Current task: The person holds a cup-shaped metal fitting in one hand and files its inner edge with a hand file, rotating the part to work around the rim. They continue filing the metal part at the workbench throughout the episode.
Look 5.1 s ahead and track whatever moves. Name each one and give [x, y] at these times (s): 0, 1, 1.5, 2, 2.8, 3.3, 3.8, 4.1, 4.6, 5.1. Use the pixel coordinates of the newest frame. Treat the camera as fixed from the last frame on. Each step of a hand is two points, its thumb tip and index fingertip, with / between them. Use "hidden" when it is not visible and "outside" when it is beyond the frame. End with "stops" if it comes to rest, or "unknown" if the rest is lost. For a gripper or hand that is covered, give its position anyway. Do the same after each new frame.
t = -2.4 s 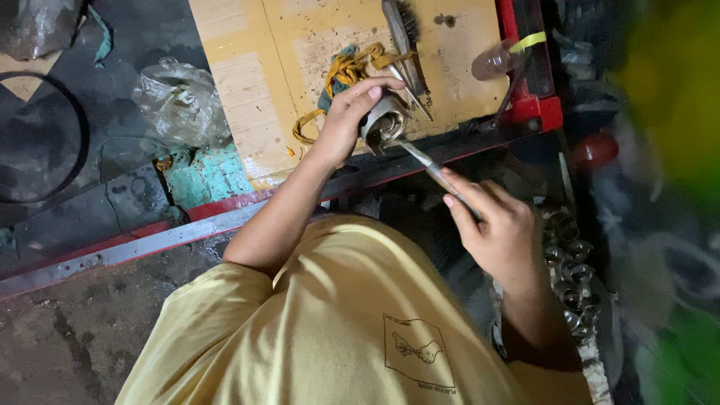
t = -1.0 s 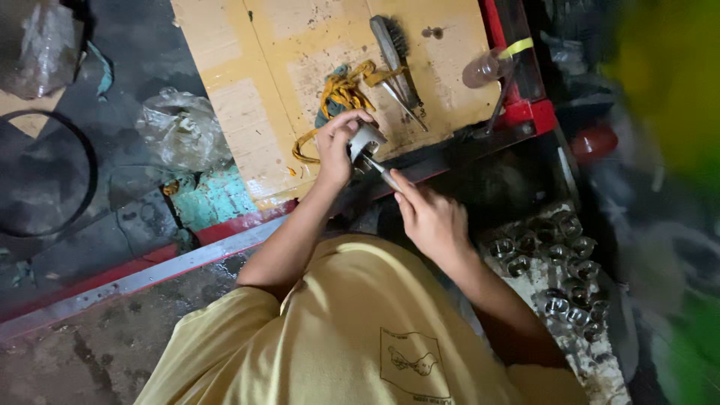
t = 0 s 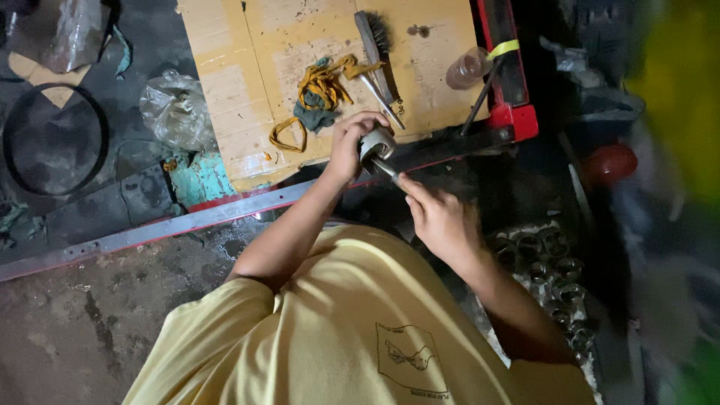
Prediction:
cup-shaped metal fitting: [376, 147] [374, 147] [370, 139] [367, 127] [356, 127] [353, 147] [349, 135] [342, 131] [329, 119] [328, 128]
hand file with dark handle: [395, 175] [397, 184] [394, 175] [392, 163] [382, 169] [384, 174] [380, 162] [372, 162] [360, 146] [340, 155]
left hand: [366, 125]/[385, 124] [360, 121]/[382, 121] [355, 118]/[375, 116] [345, 108]/[360, 99] [336, 114]/[352, 104] [332, 133]/[348, 124] [329, 119]/[336, 114] [324, 110]/[336, 107] [307, 97]/[320, 93] [312, 100]/[329, 101]
right hand: [407, 201]/[399, 177] [405, 197]/[397, 173] [397, 188]/[391, 165] [399, 177]/[394, 152] [385, 178]/[379, 154] [391, 186]/[381, 168] [386, 176]/[380, 156] [379, 177]/[372, 155] [367, 163]/[365, 140] [349, 170]/[346, 147]

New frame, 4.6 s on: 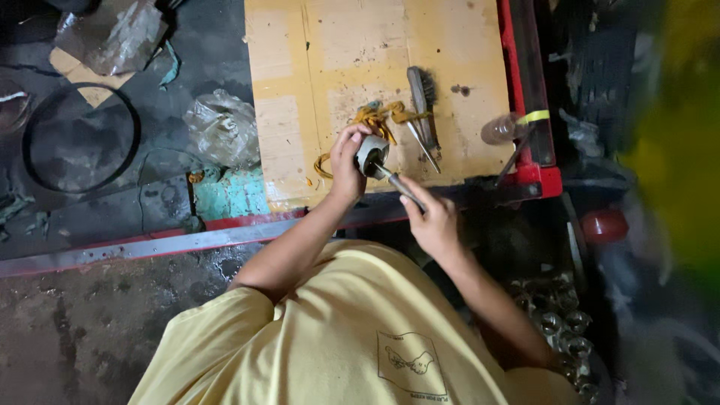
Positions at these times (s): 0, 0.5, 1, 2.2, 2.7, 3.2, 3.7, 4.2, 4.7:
hand file with dark handle: [398, 183] [379, 189] [392, 184] [396, 198] [402, 191] [397, 194] [402, 186] [388, 188] [385, 191]
left hand: [357, 132]/[367, 130] [357, 136]/[372, 138] [376, 129]/[389, 134] [368, 140]/[386, 142] [365, 138]/[382, 136] [364, 141]/[380, 135] [351, 132]/[366, 129] stops
right hand: [403, 200]/[404, 179] [386, 204]/[386, 182] [396, 200]/[392, 178] [405, 213]/[400, 191] [405, 206]/[405, 185] [403, 211]/[405, 190] [405, 205]/[406, 184] [391, 203]/[392, 182] [388, 206]/[390, 185]

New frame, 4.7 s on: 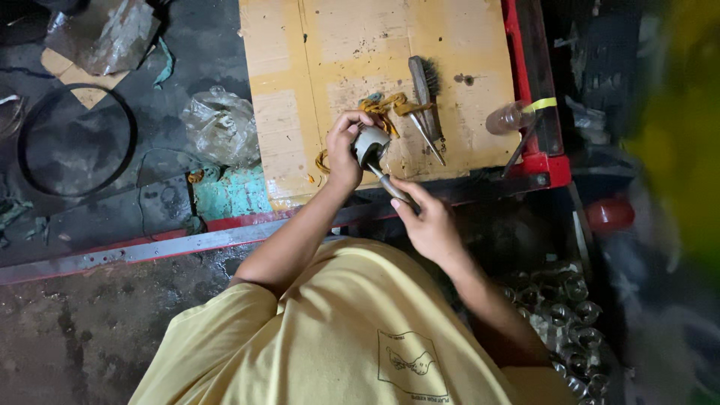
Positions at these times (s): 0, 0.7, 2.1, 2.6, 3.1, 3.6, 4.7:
cup-shaped metal fitting: [370, 146] [376, 152] [372, 161] [361, 154] [363, 155] [375, 158] [380, 141]
hand file with dark handle: [389, 186] [406, 176] [447, 176] [413, 202] [397, 196] [396, 191] [395, 176]
left hand: [354, 128]/[369, 123] [359, 131]/[373, 128] [354, 140]/[378, 135] [336, 134]/[361, 126] [342, 147]/[365, 139] [356, 147]/[371, 136] [361, 124]/[377, 117]
right hand: [393, 201]/[394, 180] [412, 191]/[407, 172] [453, 209]/[464, 183] [426, 227]/[433, 195] [411, 213]/[410, 191] [404, 208]/[401, 185] [400, 188]/[403, 171]

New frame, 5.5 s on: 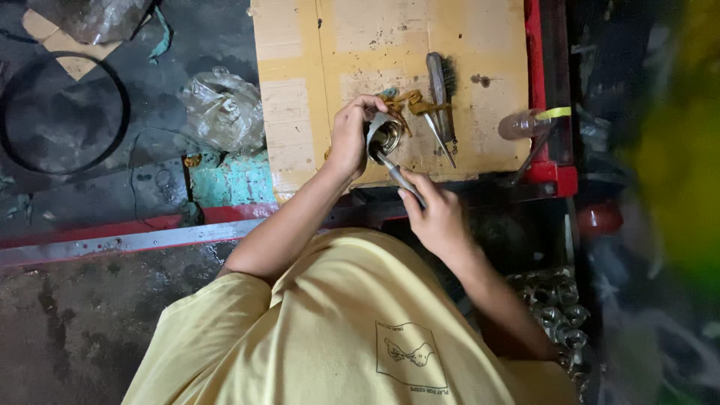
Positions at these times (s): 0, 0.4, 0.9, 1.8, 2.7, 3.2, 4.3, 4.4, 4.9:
cup-shaped metal fitting: [384, 135] [383, 143] [385, 144] [394, 164] [388, 172] [384, 164] [374, 139] [375, 137] [380, 136]
hand file with dark handle: [398, 175] [397, 179] [404, 183] [408, 192] [405, 200] [405, 195] [392, 181] [396, 175] [400, 169]
left hand: [365, 113]/[381, 111] [364, 121]/[381, 119] [372, 122]/[389, 119] [385, 136]/[402, 139] [379, 137]/[399, 148] [369, 142]/[389, 137] [356, 129]/[372, 118] [357, 128]/[371, 117] [362, 130]/[376, 116]
right hand: [404, 191]/[406, 172] [399, 190]/[401, 172] [407, 197]/[408, 178] [415, 212]/[411, 193] [413, 218]/[408, 199] [412, 211]/[410, 194] [396, 196]/[401, 184] [400, 188]/[404, 175] [404, 185]/[408, 170]

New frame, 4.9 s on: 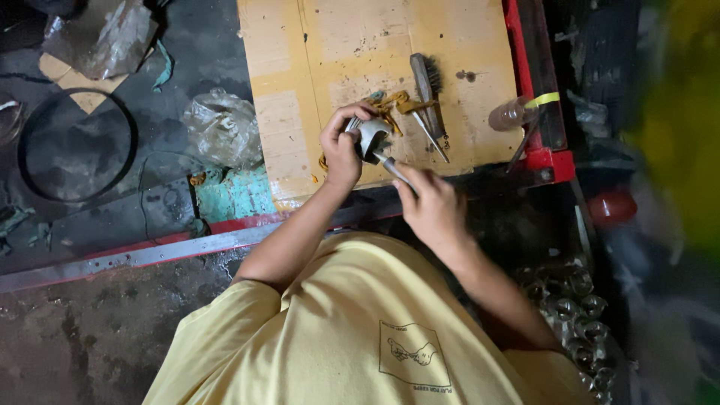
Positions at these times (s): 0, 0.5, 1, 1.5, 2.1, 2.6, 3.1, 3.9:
cup-shaped metal fitting: [371, 137] [349, 154] [364, 162] [366, 169] [376, 161] [371, 159] [362, 142] [357, 143]
hand file with dark handle: [391, 166] [409, 178] [438, 183] [438, 198] [423, 208] [393, 182] [378, 171] [368, 172]
left hand: [354, 134]/[366, 119] [326, 138]/[356, 123] [343, 136]/[363, 135] [344, 145]/[363, 143] [356, 146]/[373, 133] [359, 141]/[364, 135] [345, 120]/[354, 117] [342, 122]/[349, 118]
right hand: [398, 182]/[400, 168] [424, 199]/[422, 178] [445, 205]/[448, 182] [444, 218]/[449, 197] [431, 229]/[434, 205] [399, 194]/[398, 178] [383, 186]/[380, 171] [376, 190]/[372, 175]

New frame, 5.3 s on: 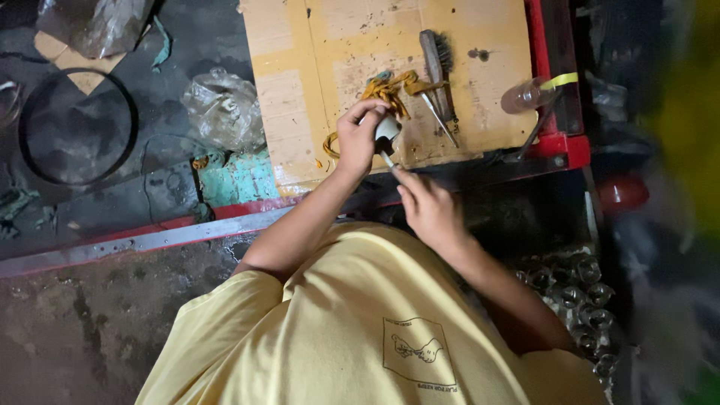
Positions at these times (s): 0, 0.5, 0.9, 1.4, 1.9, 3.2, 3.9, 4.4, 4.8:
cup-shaped metal fitting: [385, 133] [383, 134] [385, 143] [396, 149] [382, 150] [381, 139] stops
hand file with dark handle: [394, 169] [406, 159] [405, 169] [414, 169] [400, 174] [403, 178] [395, 173] [413, 175] [406, 171]
left hand: [381, 106]/[388, 103] [375, 108]/[385, 104] [377, 115]/[387, 113] [392, 117]/[403, 113] [382, 121]/[393, 121] [377, 112]/[386, 112] [368, 109]/[376, 109] [366, 123]/[382, 116] [367, 121]/[379, 115]
right hand: [399, 187]/[397, 168] [417, 178]/[410, 155] [422, 188]/[410, 166] [425, 186]/[415, 166] [412, 188]/[407, 171] [411, 193]/[410, 170] [398, 186]/[397, 166] [423, 192]/[422, 167] [419, 185]/[414, 164]

